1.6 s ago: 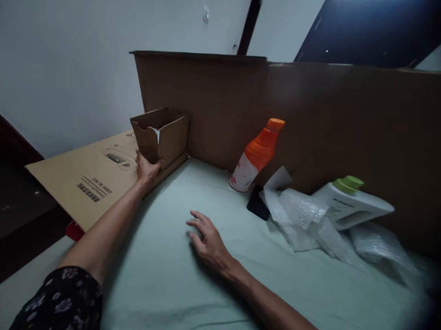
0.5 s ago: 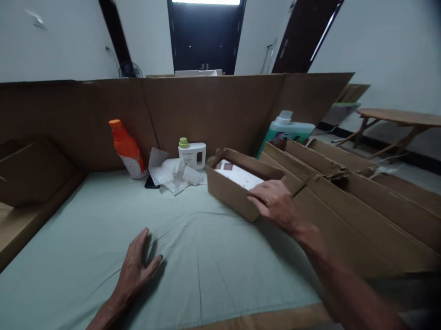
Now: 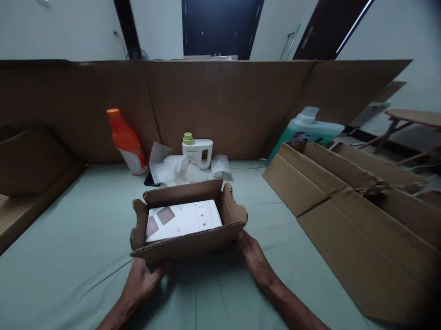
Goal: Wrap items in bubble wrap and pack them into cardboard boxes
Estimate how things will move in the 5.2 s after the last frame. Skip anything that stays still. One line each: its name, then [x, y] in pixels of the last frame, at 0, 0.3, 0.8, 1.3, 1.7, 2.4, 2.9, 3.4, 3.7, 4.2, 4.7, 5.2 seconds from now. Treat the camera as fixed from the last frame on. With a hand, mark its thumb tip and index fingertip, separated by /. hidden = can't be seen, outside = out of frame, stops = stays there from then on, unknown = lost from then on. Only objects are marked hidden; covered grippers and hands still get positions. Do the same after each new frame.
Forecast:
cardboard box with white carton: [187, 225] [181, 205] [183, 203] [180, 202] [182, 202] [179, 183] stops
small bubble wrap sheet: [221, 167] [221, 167] [240, 168] [216, 280] [217, 283] [217, 282] [188, 282] [181, 277] [179, 272] [179, 284] [176, 311] [208, 176]
left hand: [163, 255]/[158, 235] [160, 231]/[154, 223] [160, 231]/[156, 228] [154, 236]/[152, 222] [158, 225]/[156, 214] [198, 295]/[193, 255] [148, 328]/[151, 294] [174, 309]/[176, 275] [172, 297]/[172, 266] [165, 289]/[169, 266] [169, 317]/[168, 271] [157, 192]/[158, 171]
right hand: [238, 227]/[223, 224] [224, 191]/[223, 189] [240, 166]/[242, 168] [221, 326]/[213, 290] [215, 224]/[212, 208] [231, 249]/[226, 237] [213, 269]/[202, 244] [201, 300]/[194, 286] [203, 317]/[184, 306] [191, 307]/[181, 289] [185, 328]/[184, 292] [217, 175]/[218, 171]

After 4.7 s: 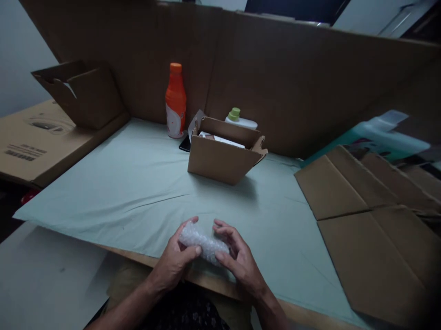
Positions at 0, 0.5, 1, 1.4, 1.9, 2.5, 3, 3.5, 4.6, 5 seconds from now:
cardboard box with white carton: [224, 153] [227, 153] [227, 153] [228, 152] [227, 149] [226, 148] [227, 149] [229, 146] [193, 164] [58, 128]
small bubble wrap sheet: [204, 244] [269, 150] [255, 148] [258, 150] [255, 147] [250, 147] [253, 144] [252, 146] [219, 158] [109, 113]
left hand: [202, 244]/[196, 219] [209, 153]/[216, 134] [207, 144]/[214, 140] [208, 144]/[214, 140] [209, 145]/[215, 141] [208, 144]/[214, 141] [198, 151]/[194, 127] [204, 153]/[194, 129] [171, 189]/[161, 168] [71, 171]/[48, 157]
right hand: [213, 255]/[212, 236] [282, 149]/[279, 148] [245, 142]/[258, 138] [257, 148]/[260, 152] [251, 150]/[248, 150] [255, 149]/[249, 151] [286, 145]/[276, 147] [267, 149]/[255, 151] [213, 180]/[217, 173] [117, 140]/[116, 125]

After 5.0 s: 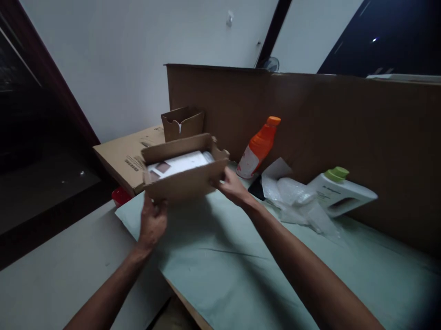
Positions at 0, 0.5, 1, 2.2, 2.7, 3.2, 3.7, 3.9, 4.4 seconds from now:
cardboard box with white carton: [183, 171] [146, 148] [154, 146] [221, 168] stops
cardboard box with red packet: hidden hidden hidden outside outside [316, 272] [308, 264] [300, 259] [327, 267]
bubble wrap strip: hidden hidden hidden hidden hidden hidden [416, 296] [386, 305] [428, 328]
long bubble wrap strip: [296, 193] [296, 193] [296, 193] [296, 193] [296, 193] [291, 197] outside outside outside
left hand: [165, 199]/[154, 182] [140, 170]/[122, 153] [155, 176]/[134, 161] [263, 270]/[258, 241] [262, 287]/[251, 260] [243, 265]/[236, 247] [246, 266]/[237, 247] [246, 264]/[237, 245] [257, 265]/[240, 243]
right hand: [208, 181]/[207, 166] [170, 159]/[175, 143] [205, 219]/[199, 212] outside outside [313, 204]/[304, 194] outside outside [348, 324]/[344, 293]

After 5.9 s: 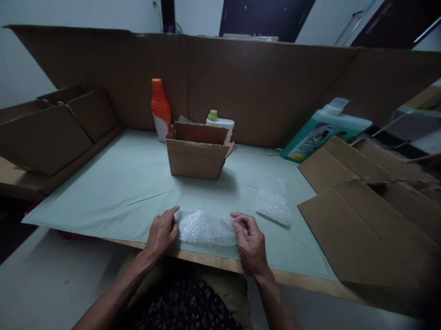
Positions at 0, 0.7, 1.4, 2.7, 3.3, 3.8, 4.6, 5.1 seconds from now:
bubble wrap strip: [205, 228] [201, 209] [198, 212] [191, 208] [193, 198] stops
long bubble wrap strip: [274, 202] [274, 202] [274, 202] [274, 202] [275, 201] [271, 202] [227, 241] [204, 243]
left hand: [173, 222]/[179, 207] [180, 171]/[168, 158] [163, 214]/[162, 213] [175, 191]/[176, 180] [192, 213]/[197, 199] [184, 198]/[181, 188] [223, 212]/[229, 219] unknown
right hand: [236, 221]/[233, 220] [220, 180]/[220, 166] [223, 202]/[219, 192] [219, 203]/[215, 196] [271, 211]/[276, 196] [278, 204]/[274, 193] [238, 249]/[233, 232] [226, 223]/[221, 215]

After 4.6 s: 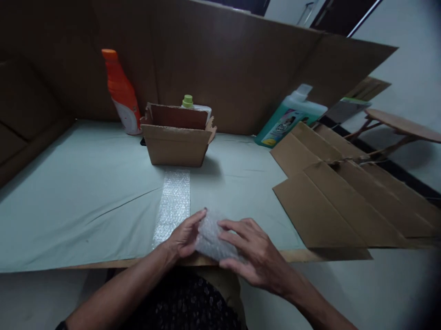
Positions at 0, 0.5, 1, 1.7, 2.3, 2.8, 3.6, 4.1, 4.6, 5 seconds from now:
bubble wrap strip: [174, 204] [174, 204] [174, 204] [178, 202] [224, 199] [228, 204] [205, 234] [190, 223] [169, 209] [168, 216]
long bubble wrap strip: [215, 238] [192, 247] [167, 256] [147, 235] [170, 209] [173, 202] [173, 171] stops
right hand: [228, 248]/[222, 231] [213, 223]/[207, 212] [176, 236]/[176, 229] [184, 192]/[187, 188] [232, 191]/[227, 183] [233, 193]/[231, 183] [221, 245]/[217, 237] [207, 191]/[209, 182] [185, 192]/[177, 182] [183, 194]/[175, 183]

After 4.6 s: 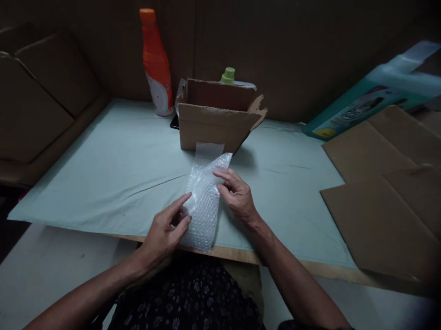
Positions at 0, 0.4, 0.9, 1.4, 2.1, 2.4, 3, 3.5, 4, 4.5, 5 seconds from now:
bubble wrap strip: [205, 204] [201, 206] [202, 204] [204, 198] [203, 201] [206, 200] [208, 195] [212, 199] [220, 202] [230, 207] [236, 208]
long bubble wrap strip: [207, 158] [207, 158] [204, 189] [206, 191] [204, 196] [207, 195] [209, 192] [214, 198] [222, 201] [232, 206] [239, 204]
left hand: [191, 217]/[192, 194] [187, 216]/[191, 208] [188, 218]/[193, 211] [184, 241]/[194, 210] [191, 237]/[201, 217] [192, 217]/[198, 202] [198, 196]/[198, 183] [212, 198]/[210, 191] [217, 218]/[210, 189] [217, 215]/[222, 188] [221, 203]/[230, 176]
right hand: [219, 184]/[210, 173] [213, 185]/[206, 172] [221, 233]/[208, 223] [215, 223]/[208, 220] [209, 232]/[198, 228] [212, 233]/[206, 221] [210, 214]/[205, 205] [231, 185]/[227, 180] [213, 213]/[213, 195] [227, 209]/[227, 188] [238, 206]/[232, 195]

